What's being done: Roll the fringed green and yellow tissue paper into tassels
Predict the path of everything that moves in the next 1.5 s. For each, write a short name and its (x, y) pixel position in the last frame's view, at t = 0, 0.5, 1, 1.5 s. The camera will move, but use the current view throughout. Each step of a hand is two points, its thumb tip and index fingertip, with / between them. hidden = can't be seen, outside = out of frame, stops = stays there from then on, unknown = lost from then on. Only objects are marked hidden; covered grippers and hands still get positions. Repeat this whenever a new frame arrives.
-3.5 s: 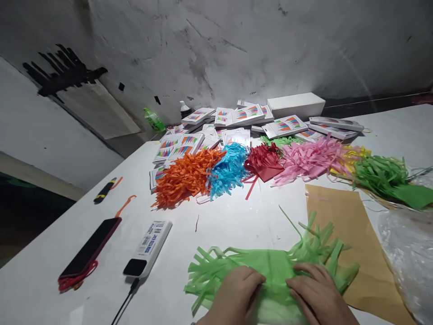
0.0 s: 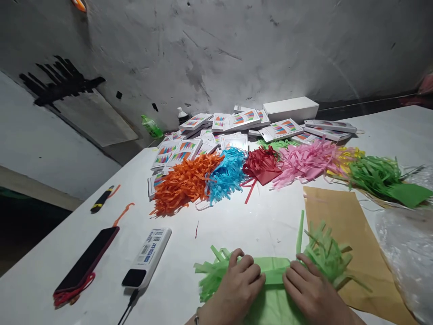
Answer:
light green fringed tissue sheet: (273, 275) (274, 277) (273, 279) (278, 286)
right hand: (293, 283)/(282, 286) (295, 268)/(292, 278) (280, 277)/(279, 286) (303, 287)/(289, 291)

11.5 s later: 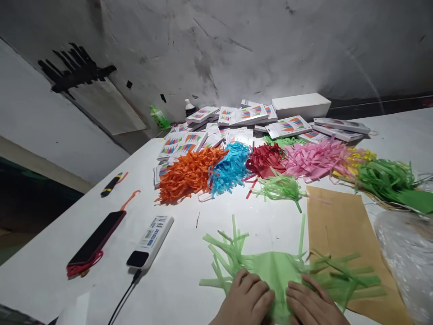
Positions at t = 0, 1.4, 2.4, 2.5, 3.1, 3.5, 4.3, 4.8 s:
light green fringed tissue sheet: (279, 279) (278, 276) (278, 270) (281, 273) (277, 279) (278, 278) (273, 274) (277, 281)
left hand: (268, 302)/(275, 297) (260, 270)/(259, 285) (267, 271)/(268, 256) (270, 281)/(274, 276) (266, 283)/(273, 289) (260, 277)/(263, 287) (262, 272)/(260, 270) (267, 278)/(264, 286)

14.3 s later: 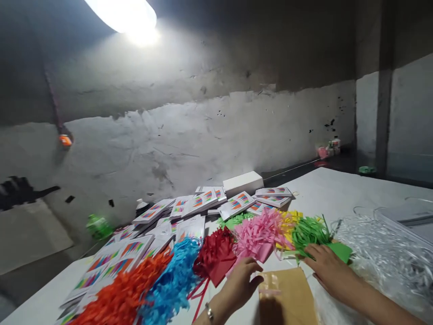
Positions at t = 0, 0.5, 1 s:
stack of green fringed tissue paper: (318, 239) (325, 234) (331, 229)
left hand: (260, 281)/(265, 276) (291, 254)/(293, 249) (279, 238)/(282, 238)

